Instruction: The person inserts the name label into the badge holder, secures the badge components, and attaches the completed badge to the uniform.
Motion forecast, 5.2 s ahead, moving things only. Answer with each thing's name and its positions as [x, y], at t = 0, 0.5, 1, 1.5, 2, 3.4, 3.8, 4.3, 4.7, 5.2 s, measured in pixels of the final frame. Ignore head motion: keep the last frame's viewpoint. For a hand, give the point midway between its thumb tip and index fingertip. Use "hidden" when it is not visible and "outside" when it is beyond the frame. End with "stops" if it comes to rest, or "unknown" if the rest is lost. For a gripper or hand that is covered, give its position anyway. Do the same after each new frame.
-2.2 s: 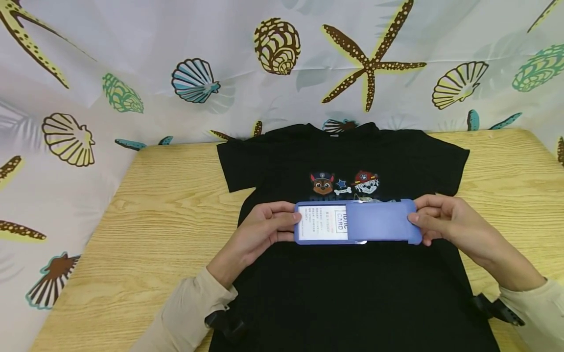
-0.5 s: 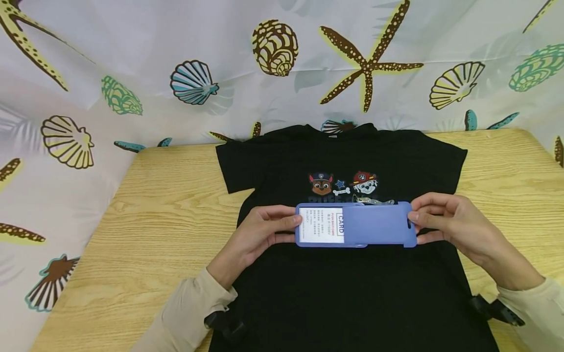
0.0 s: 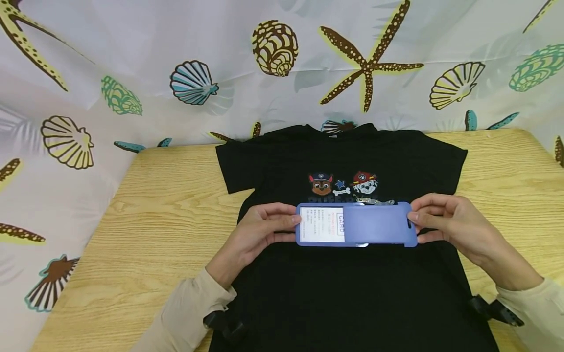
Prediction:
blue badge holder with white name label: [328, 225] [328, 226] [329, 231] [330, 231] [329, 232] [333, 235] [333, 235] stops
blue sliding badge cover: [380, 224] [379, 226] [373, 230] [371, 232] [370, 232] [366, 235] [365, 236] [361, 238] stops
left hand: [283, 213] [283, 214] [285, 217] [286, 218] [286, 218] [289, 221] stops
right hand: [381, 211] [380, 212] [375, 215] [373, 217] [372, 218] [369, 220] [367, 221] [365, 223] stops

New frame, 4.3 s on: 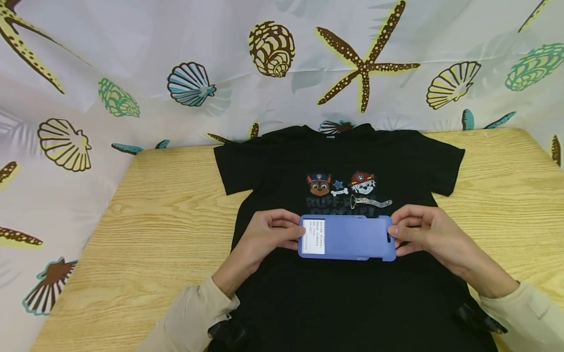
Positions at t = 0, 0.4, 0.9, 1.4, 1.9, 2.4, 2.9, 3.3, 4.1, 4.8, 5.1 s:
blue badge holder with white name label: [330, 237] [328, 238] [331, 240] [334, 241] [334, 241] [334, 242] [335, 242] [336, 243] [337, 244] [339, 246] [341, 249]
blue sliding badge cover: [360, 238] [357, 239] [357, 241] [356, 241] [357, 241] [357, 242] [357, 242] [356, 243] [355, 244] [354, 246] [353, 249]
left hand: [287, 221] [286, 222] [288, 225] [290, 226] [290, 227] [290, 227] [290, 228] [290, 228] [291, 230] [293, 232] [294, 234]
right hand: [363, 223] [362, 225] [361, 227] [360, 227] [360, 227] [360, 227] [360, 227] [359, 228] [359, 230] stops

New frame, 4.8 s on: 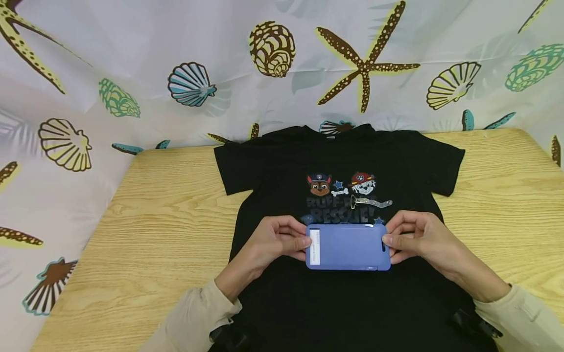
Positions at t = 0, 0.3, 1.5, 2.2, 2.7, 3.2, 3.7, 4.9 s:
blue badge holder with white name label: [339, 246] [341, 249] [345, 253] [348, 255] stops
blue sliding badge cover: [354, 246] [354, 249] [352, 253] stops
left hand: [294, 232] [294, 234] [297, 238] [298, 239] stops

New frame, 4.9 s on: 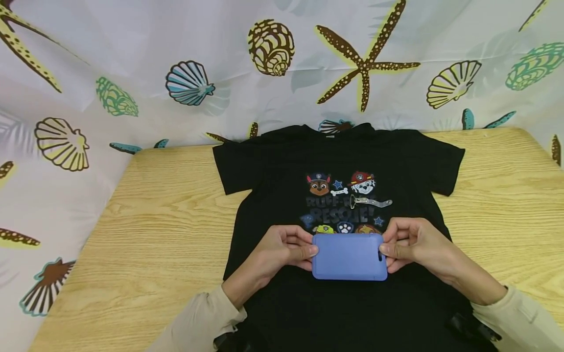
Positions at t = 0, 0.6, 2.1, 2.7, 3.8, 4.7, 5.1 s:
blue badge holder with white name label: [350, 257] [349, 251] [348, 248] [347, 248] [345, 245] [340, 237] [331, 225]
blue sliding badge cover: [351, 257] [351, 251] [350, 248] [349, 248] [347, 245] [342, 237] [333, 225]
metal badge pin with clear strap: [368, 201] [368, 201] [361, 200] [361, 201] [357, 198] [377, 198] [378, 205]
left hand: [300, 241] [298, 237] [297, 234] [297, 234] [295, 231] [289, 225] [283, 218]
right hand: [356, 241] [371, 223] [342, 196] [340, 200] [338, 198] [346, 195] [352, 198]

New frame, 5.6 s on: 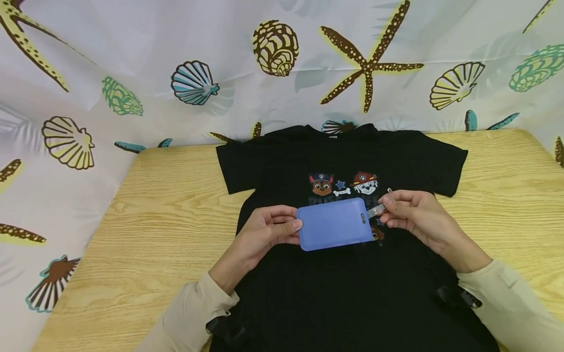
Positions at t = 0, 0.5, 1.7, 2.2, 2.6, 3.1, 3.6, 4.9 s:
blue badge holder with white name label: [334, 225] [334, 224] [332, 227] [344, 230] [339, 238] [327, 250] [322, 259] [309, 288]
blue sliding badge cover: [336, 225] [336, 224] [332, 227] [344, 230] [339, 238] [327, 250] [322, 259] [309, 288]
metal badge pin with clear strap: [381, 207] [381, 207] [372, 217] [361, 221] [354, 226] [344, 234] [338, 242] [339, 251]
left hand: [285, 217] [286, 217] [288, 220] [302, 225] [303, 227] [300, 223] [307, 238] [314, 253]
right hand: [356, 200] [356, 198] [353, 213] [346, 215] [338, 219] [331, 225] [324, 234] [320, 237]

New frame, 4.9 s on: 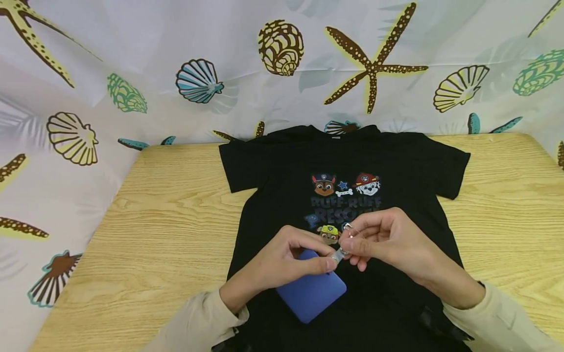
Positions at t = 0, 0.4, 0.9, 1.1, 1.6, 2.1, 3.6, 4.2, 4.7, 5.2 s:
blue badge holder with white name label: [311, 287] [310, 288] [309, 290] [310, 292] [310, 288] [360, 265] [343, 291] stops
metal badge pin with clear strap: [342, 251] [341, 251] [345, 244] [346, 246] [342, 241] [356, 234] [342, 260] [343, 260] [343, 262] [342, 265]
left hand: [317, 253] [317, 253] [312, 251] [311, 253] [309, 246] [314, 231] [314, 235] stops
right hand: [323, 237] [322, 238] [325, 229] [327, 227] [332, 227] [340, 219] [329, 238] stops

